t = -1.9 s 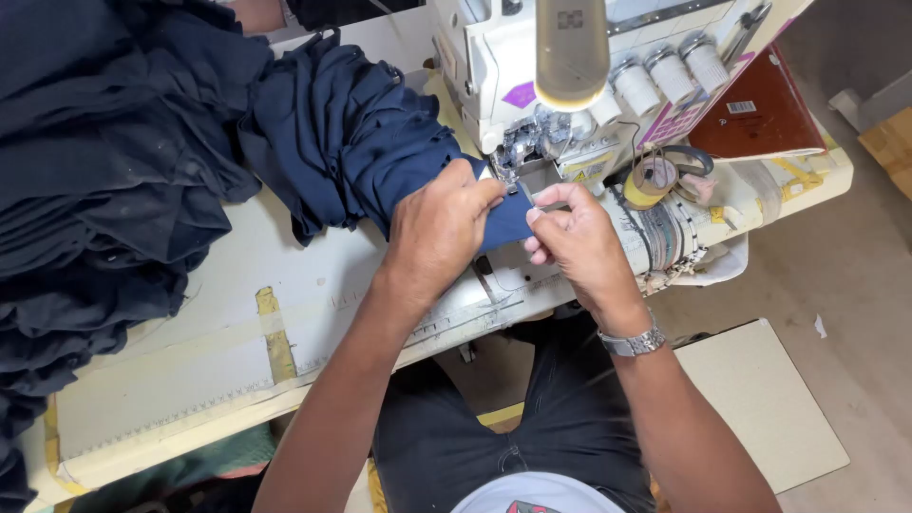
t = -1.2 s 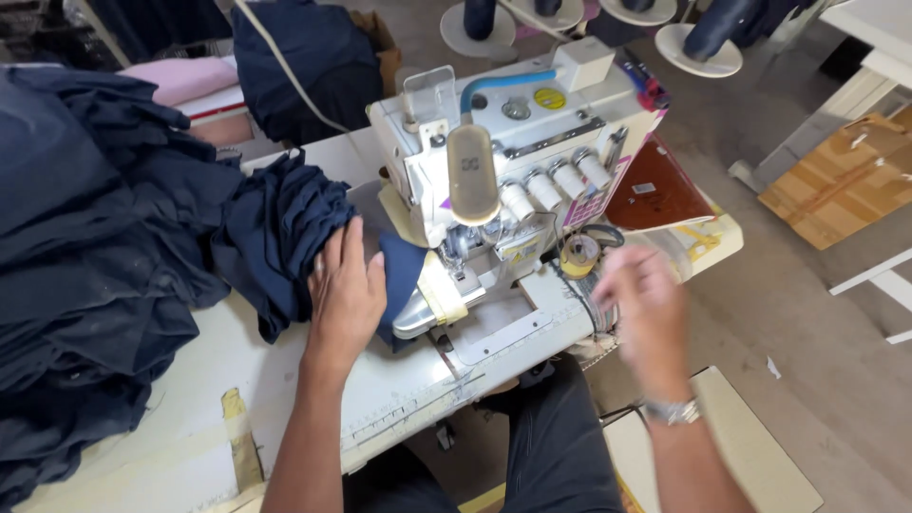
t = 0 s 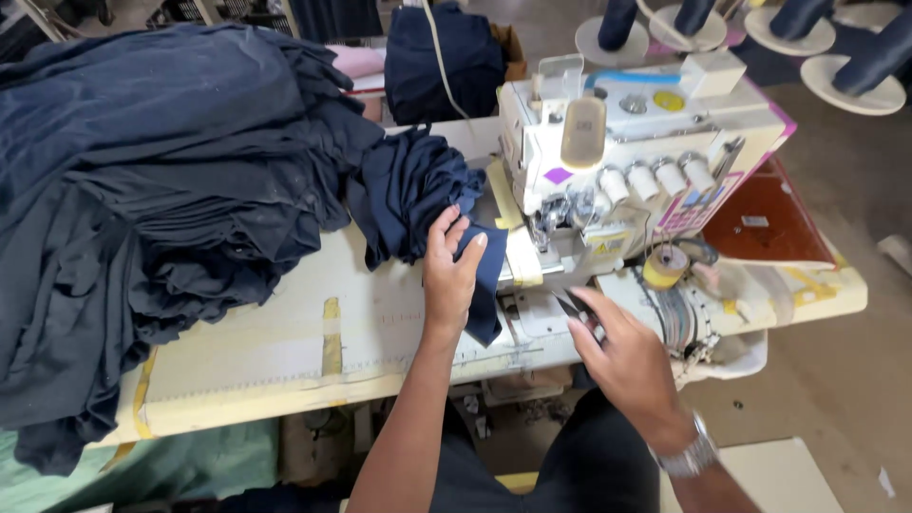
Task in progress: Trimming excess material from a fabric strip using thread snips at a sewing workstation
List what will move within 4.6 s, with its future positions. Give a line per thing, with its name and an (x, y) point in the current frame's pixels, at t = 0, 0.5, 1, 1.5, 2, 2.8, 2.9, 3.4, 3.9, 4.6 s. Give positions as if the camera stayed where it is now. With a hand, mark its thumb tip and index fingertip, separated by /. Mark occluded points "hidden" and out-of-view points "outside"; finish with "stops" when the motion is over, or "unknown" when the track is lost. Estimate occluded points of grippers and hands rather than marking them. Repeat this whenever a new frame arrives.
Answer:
thread snips: (581, 312) (518, 232) (476, 416) (453, 437) (453, 413) (475, 450) (460, 456) (450, 466) (489, 406) (482, 375)
chain of navy fabric strips: (420, 200) (417, 195) (442, 266) (438, 284) (426, 288) (428, 314) (430, 310) (426, 317) (423, 309) (421, 272)
bunch of navy fabric pieces: hidden hidden (432, 453) (428, 442) (423, 435) (414, 482) (412, 494) (417, 502) (416, 450) (420, 406)
left hand: (479, 235)/(457, 208) (485, 238)/(459, 207) (425, 441)/(406, 398) (438, 447)/(429, 391) (423, 456)/(437, 441) (407, 512)/(414, 474) (411, 512)/(416, 479) outside/(422, 495) (430, 461)/(422, 441) (417, 407)/(427, 383)
right hand: (572, 324)/(576, 289) (524, 246)/(527, 241) (479, 430)/(481, 409) (453, 448)/(456, 434) (451, 421)/(454, 411) (473, 464)/(481, 444) (457, 469)/(466, 449) (445, 477)/(453, 461) (483, 410)/(487, 408) (478, 383)/(485, 379)

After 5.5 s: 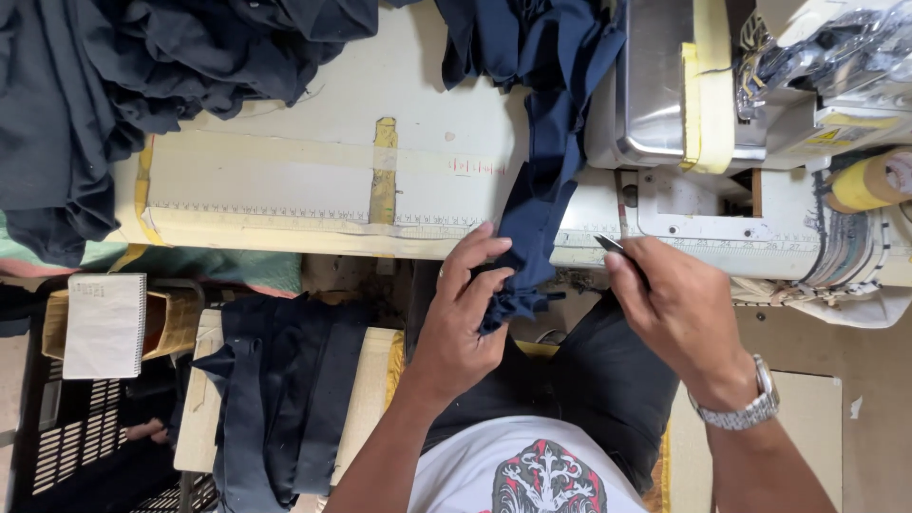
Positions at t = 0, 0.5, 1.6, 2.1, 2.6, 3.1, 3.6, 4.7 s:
thread snips: (618, 254) (544, 299) (581, 244) (568, 263) (559, 260) (586, 232) (651, 253) (576, 261)
chain of navy fabric strips: (549, 86) (540, 85) (545, 77) (545, 82) (549, 82) (536, 51) (541, 28) (538, 69)
bunch of navy fabric pieces: (509, 296) (520, 307) (522, 316) (496, 320) (488, 319) (340, 199) (313, 148) (313, 148)
left hand: (506, 295)/(520, 275) (533, 310)/(542, 266) (503, 348)/(525, 301) (484, 346)/(501, 312) (475, 359)/(493, 315) (329, 161)/(312, 115) (598, 202)/(584, 176) (497, 298)/(507, 289)
right hand: (611, 264)/(615, 255) (542, 308)/(553, 295) (568, 251)/(589, 242) (556, 269)/(579, 262) (547, 265)/(571, 262) (576, 242)/(601, 250) (648, 258)/(636, 262) (565, 276)/(587, 267)

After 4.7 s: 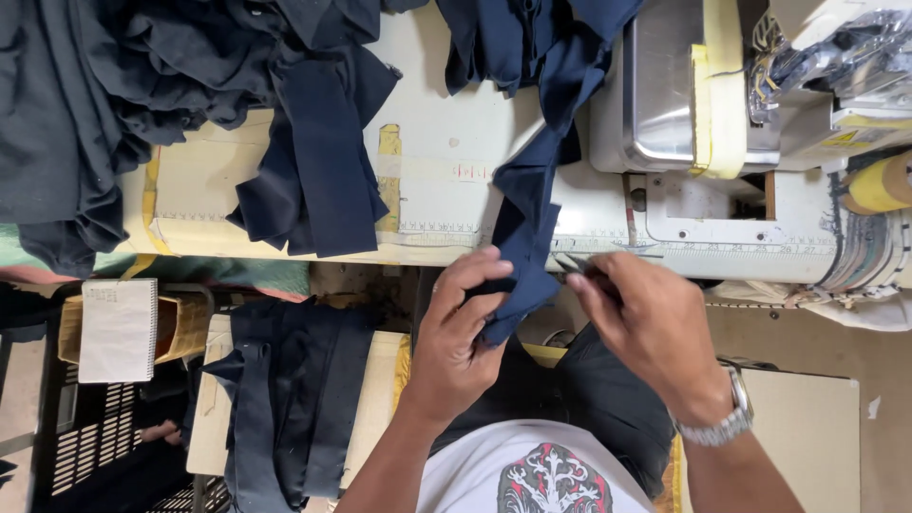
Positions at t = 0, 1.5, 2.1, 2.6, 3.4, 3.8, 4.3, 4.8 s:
thread snips: (583, 268) (578, 247) (592, 255) (586, 259) (633, 258) (562, 195) (581, 360) (523, 306)
chain of navy fabric strips: (542, 78) (548, 68) (552, 70) (543, 75) (543, 75) (535, 25) (515, 71) (510, 93)
bunch of navy fabric pieces: (513, 296) (541, 315) (540, 302) (521, 311) (454, 306) (310, 154) stops
bunch of navy fabric pieces: hidden hidden hidden hidden hidden hidden (512, 331) (491, 347)
left hand: (504, 308)/(513, 299) (520, 338)/(530, 315) (539, 324)/(552, 303) (523, 323)/(523, 300) (447, 284)/(434, 270) (464, 180)/(459, 140) (475, 322)/(464, 308) (483, 356)/(477, 328)
right hand: (572, 283)/(594, 274) (574, 256)/(588, 244) (586, 263)/(596, 251) (587, 269)/(588, 272) (623, 261)/(630, 278) (549, 204)/(577, 143) (560, 371)/(552, 349) (526, 319)/(532, 303)

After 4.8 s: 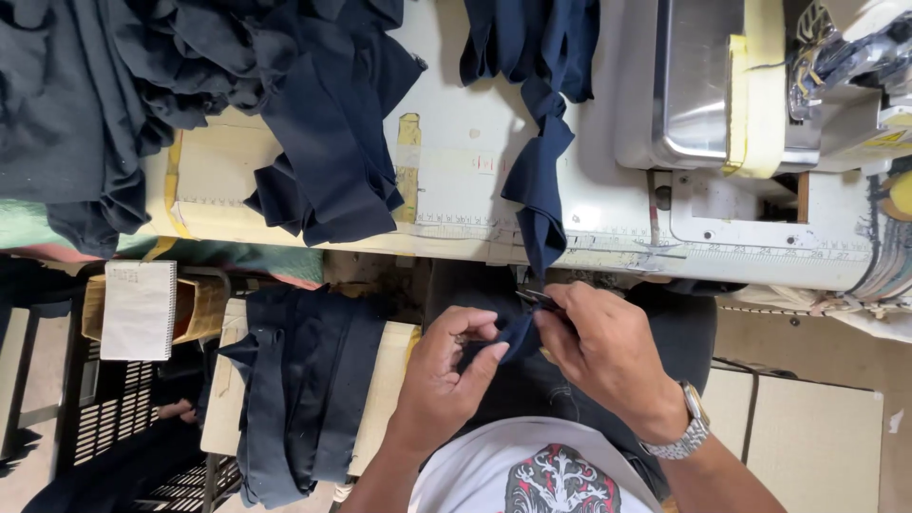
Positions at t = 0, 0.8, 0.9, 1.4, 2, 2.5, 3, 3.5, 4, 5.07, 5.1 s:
thread snips: (540, 299) (675, 310) (665, 350) (609, 304) (565, 278) (551, 264) (567, 245) (568, 293) (574, 283) (580, 276) (580, 276)
chain of navy fabric strips: (539, 78) (546, 58) (551, 64) (510, 95) (510, 62) (510, 68) (510, 79) (526, 88) (528, 88) (538, 81) (540, 80)
bunch of navy fabric pieces: (506, 339) (502, 335) (517, 331) (515, 334) (529, 269) (521, 303) (533, 303) (543, 302) (539, 329) (537, 298) (538, 295)
left hand: (498, 347)/(492, 319) (491, 335)/(497, 333) (521, 334)/(526, 333) (539, 345)/(539, 346) (528, 285)/(541, 270) (511, 305)/(502, 249) (519, 315)/(545, 292) (519, 312)/(552, 262) (532, 361)/(547, 323) (545, 310)/(530, 238) (553, 302)/(533, 228)
right hand: (542, 312)/(549, 296) (647, 322)/(642, 323) (642, 365)/(637, 365) (604, 316)/(608, 289) (565, 290)/(565, 276) (552, 267)/(550, 252) (566, 253)/(567, 236) (567, 300)/(576, 288) (562, 291)/(570, 273) (572, 279)/(576, 264) (572, 281)/(576, 266)

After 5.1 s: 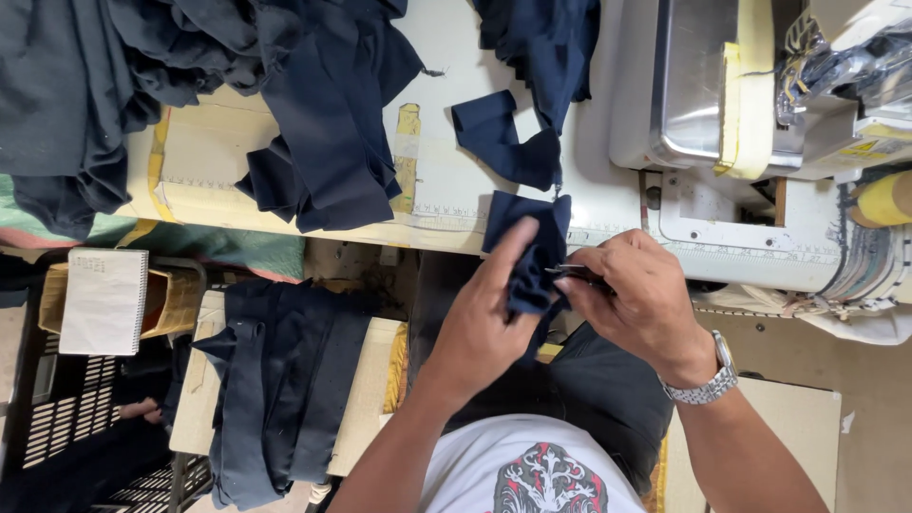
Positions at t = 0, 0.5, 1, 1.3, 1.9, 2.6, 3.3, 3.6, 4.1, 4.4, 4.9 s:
thread snips: (573, 271) (575, 218) (622, 207) (629, 262) (620, 277) (548, 295) (540, 262) (539, 281) (604, 256) (541, 278) (559, 313)
chain of navy fabric strips: (539, 78) (542, 70) (544, 32) (544, 32) (550, 67) (499, 71) (497, 79) (493, 69) (502, 82) (499, 95) (504, 98)
bunch of navy fabric pieces: (530, 289) (530, 301) (325, 112) (346, 134) (322, 133) stops
bunch of navy fabric pieces: hidden hidden hidden hidden (549, 302) (540, 344) (512, 312) (510, 314) (513, 300) (519, 336) (515, 360)
left hand: (547, 296)/(530, 221) (513, 315)/(543, 284) (328, 50)/outside (375, 59)/outside (524, 279)/(526, 274) (535, 342)/(517, 328) (508, 321)/(524, 309) (502, 312)/(485, 246) (484, 304)/(516, 280) (487, 348)/(522, 316) (504, 359)/(513, 321)
right hand: (565, 275)/(570, 260) (570, 226)/(578, 215) (604, 210)/(625, 222) (624, 268)/(618, 270) (610, 287)/(613, 263) (552, 303)/(548, 282) (542, 270)/(545, 259) (534, 288)/(540, 267) (587, 265)/(593, 256) (529, 288)/(542, 270) (544, 320)/(551, 301)

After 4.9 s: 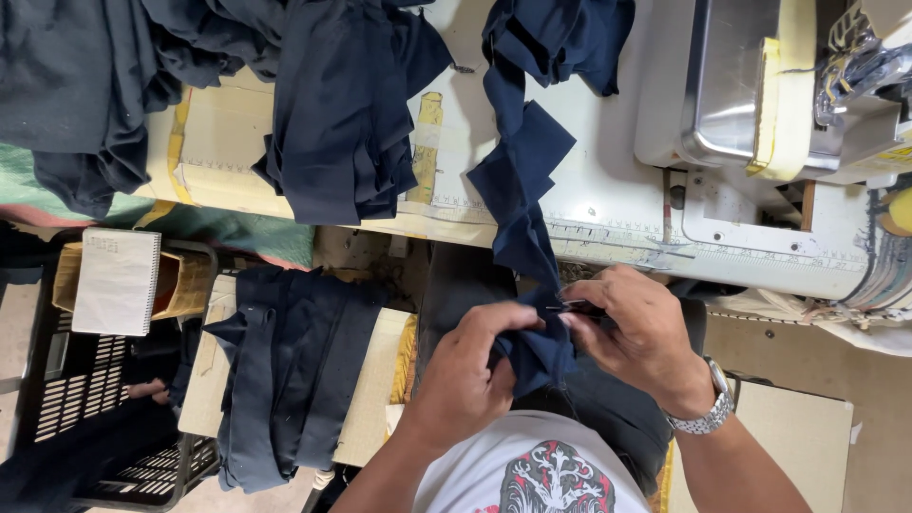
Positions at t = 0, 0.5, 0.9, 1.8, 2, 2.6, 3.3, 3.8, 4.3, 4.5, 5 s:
thread snips: (577, 308) (581, 254) (562, 281) (585, 229) (542, 206) (663, 197) (616, 294) (533, 372) (564, 368) (605, 333) (586, 329)
chain of navy fabric strips: (534, 86) (539, 87) (549, 96) (558, 102) (563, 67) (594, 77) (572, 211) (597, 208) (593, 206) (591, 201) (585, 194)
bunch of navy fabric pieces: (533, 353) (524, 303) (541, 318) (512, 334) (359, 220) (373, 133) stops
bunch of navy fabric pieces: hidden hidden hidden hidden hidden hidden (481, 367) (496, 400) (538, 350) (533, 338) (547, 348)
left hand: (522, 352)/(530, 315) (494, 315)/(528, 287) (515, 316)/(553, 294) (475, 345)/(496, 321) (301, 196)/(274, 141) (579, 252)/(558, 209) (473, 362)/(480, 334) (491, 403)/(501, 395) (516, 356)/(543, 340) (515, 371)/(521, 352) (536, 349)/(550, 285)
right hand: (562, 315)/(569, 296) (577, 263)/(586, 251) (566, 290)/(571, 280) (567, 236)/(584, 220) (525, 219)/(542, 176) (630, 201)/(637, 206) (608, 301)/(609, 277) (524, 385)/(532, 367) (565, 381)/(559, 372) (597, 341)/(608, 334) (582, 336)/(588, 325)

